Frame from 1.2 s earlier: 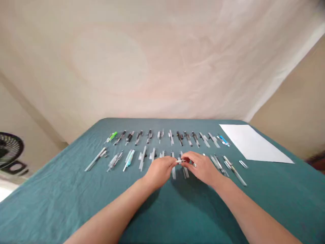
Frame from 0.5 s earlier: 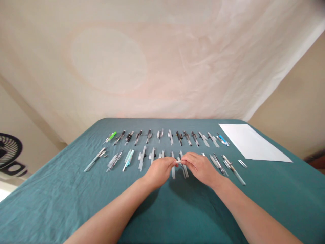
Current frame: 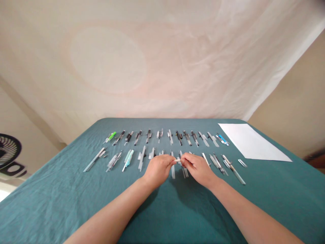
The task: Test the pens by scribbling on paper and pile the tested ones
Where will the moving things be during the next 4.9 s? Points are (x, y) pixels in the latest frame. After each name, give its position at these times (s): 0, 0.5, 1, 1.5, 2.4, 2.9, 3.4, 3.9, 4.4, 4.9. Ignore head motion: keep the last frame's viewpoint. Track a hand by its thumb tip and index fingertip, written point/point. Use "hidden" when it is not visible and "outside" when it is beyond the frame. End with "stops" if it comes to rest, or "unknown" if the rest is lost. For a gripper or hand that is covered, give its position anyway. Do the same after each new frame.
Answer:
white pen with pale blue end: (176, 160) (177, 161) (176, 157) (174, 158) (159, 143) (176, 166) (226, 184) (213, 195) (211, 197) (210, 198)
white paper sheets: (251, 142) (251, 142) (251, 142) (250, 140) (205, 162) (186, 179) stops
left hand: (176, 162)/(175, 165) (176, 162)/(176, 169) (174, 159)/(175, 160) (174, 159)/(176, 161) (161, 147)/(163, 144) (174, 156)/(176, 157) (183, 183)/(185, 178) (183, 191)/(187, 187) (187, 199)/(187, 186) (186, 198)/(187, 186)
right hand: (182, 160)/(184, 166) (184, 161)/(181, 164) (209, 143)/(206, 142) (248, 154)/(247, 152) (192, 183)/(180, 172) (182, 187)/(179, 169) (207, 174)/(203, 177) (195, 192)/(195, 193) (195, 193)/(195, 197) (194, 194)/(195, 199)

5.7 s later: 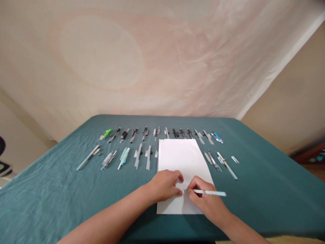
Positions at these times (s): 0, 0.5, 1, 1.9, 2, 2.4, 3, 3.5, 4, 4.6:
white pen with pale blue end: (206, 192) (205, 192) (206, 192) (181, 170) (178, 167) (176, 166) (178, 161) (178, 162) (179, 162) (170, 150)
clear white pen cap: (235, 159) (235, 159) (235, 159) (235, 159) (235, 158) (233, 156) (192, 145) (192, 148) (185, 156) hidden
left hand: (181, 195)/(182, 183) (182, 195)/(183, 183) (181, 194)/(183, 183) (185, 170)/(180, 178) (182, 166)/(179, 174) (180, 164)/(180, 173) (178, 163)/(181, 169) (178, 162)/(181, 170) (179, 164)/(180, 172) (172, 154)/(175, 159)
right hand: (190, 190)/(192, 194) (189, 191)/(190, 195) (190, 190)/(192, 195) (199, 161)/(190, 150) (217, 150)/(215, 142) (233, 157)/(233, 157) (195, 144)/(191, 144) (195, 145)/(191, 145) (189, 151)/(185, 152) (182, 158)/(183, 161)

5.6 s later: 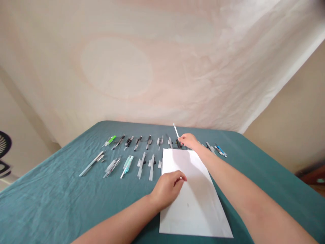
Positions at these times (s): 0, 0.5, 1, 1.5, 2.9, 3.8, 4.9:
white pen with pale blue end: (177, 134) (164, 132) stops
white paper sheets: (188, 190) (188, 190) (188, 190) (188, 190) (151, 140) (147, 144) (147, 144)
white and light blue pen: (232, 182) (232, 182) (232, 182) (232, 182) (232, 182) (231, 178) (176, 158)
left hand: (182, 181)/(187, 182) (182, 195)/(190, 195) (182, 190)/(189, 190) (184, 186)/(190, 186) (138, 146)/(136, 138) (173, 151)/(178, 152) (175, 148)/(175, 151)
right hand: (179, 139)/(180, 141) (166, 136)/(168, 134) (205, 143)/(208, 148) (229, 168)/(230, 173) (231, 163)/(228, 164) (227, 174)/(228, 175) (173, 157)/(173, 159)

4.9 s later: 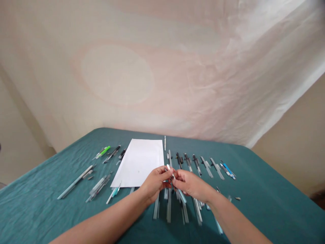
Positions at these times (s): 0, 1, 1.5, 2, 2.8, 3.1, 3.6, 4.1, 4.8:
white and light blue pen: (176, 183) (168, 163) (172, 172) (172, 172) (173, 174) (173, 172) (174, 175) (177, 179) (177, 187)
small metal pen tip: (238, 199) (238, 199) (238, 199) (238, 199) (238, 199) (238, 199) (238, 195) (206, 178) (185, 185)
left hand: (175, 170)/(175, 174) (169, 164)/(172, 163) (176, 173)/(178, 174) (176, 174)/(180, 176) (176, 173)/(179, 180) (175, 172)/(178, 178) (176, 175)/(178, 182) (179, 180)/(181, 187) (180, 188)/(180, 195)
right hand: (172, 182)/(172, 184) (194, 161)/(190, 160) (194, 160)/(192, 159) (193, 160)/(191, 160) (185, 168)/(184, 166) (209, 159)/(207, 158) (240, 199)/(240, 201) (208, 179)/(205, 181) (189, 187)/(186, 186)

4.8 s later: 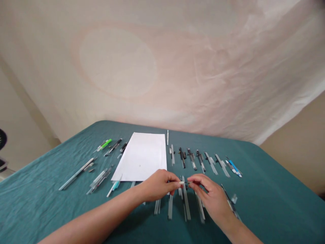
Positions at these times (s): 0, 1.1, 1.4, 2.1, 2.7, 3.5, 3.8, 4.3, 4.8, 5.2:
white and light blue pen: (179, 184) (181, 188) (181, 189) (181, 189) (182, 189) (171, 178) (179, 174) (194, 180) (203, 195) (209, 182)
small metal pen tip: (188, 182) (187, 188) (187, 188) (187, 189) hidden hidden hidden hidden hidden hidden
clear bluish pen cap: (234, 199) (234, 199) (234, 199) (234, 199) (234, 199) (234, 199) (231, 179) (190, 184) (190, 198) (190, 213)
left hand: (182, 185)/(182, 191) (184, 188)/(182, 199) (182, 188)/(180, 199) (182, 189)/(178, 200) (184, 189)/(183, 200) (174, 161)/(175, 166) (175, 163)/(174, 166) (186, 180)/(183, 179) (189, 199)/(190, 196) (191, 223)/(195, 221)
right hand: (192, 184)/(189, 183) (189, 190)/(186, 190) (188, 192)/(186, 188) (188, 192)/(186, 190) (189, 192)/(186, 195) (242, 205)/(237, 201) (229, 184)/(232, 187) (192, 184)/(189, 180) (188, 197)/(182, 195) (199, 178)/(191, 176)

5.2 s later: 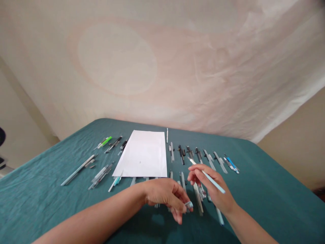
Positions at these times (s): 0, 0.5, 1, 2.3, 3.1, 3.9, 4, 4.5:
white paper sheets: (144, 154) (143, 154) (175, 154) (188, 159) stops
white and light blue pen: (207, 176) (169, 159) (209, 154) (215, 171) (215, 172) (215, 172) (216, 172) (213, 175)
clear bluish pen cap: (189, 205) (185, 219) (186, 205) hidden hidden hidden hidden (183, 172)
left hand: (190, 214)/(193, 213) (186, 227)/(185, 227) (187, 211)/(188, 211) (188, 191)/(186, 188) (188, 190)/(186, 188) (189, 190)/(186, 188) (188, 189)/(187, 187) (183, 175)/(183, 178)
right hand: (198, 172)/(190, 171) (163, 160)/(169, 156) (199, 156)/(203, 153) (205, 170)/(204, 172) (204, 172)/(204, 174) (204, 172)/(204, 175) (204, 172)/(205, 175) (206, 174)/(203, 176)

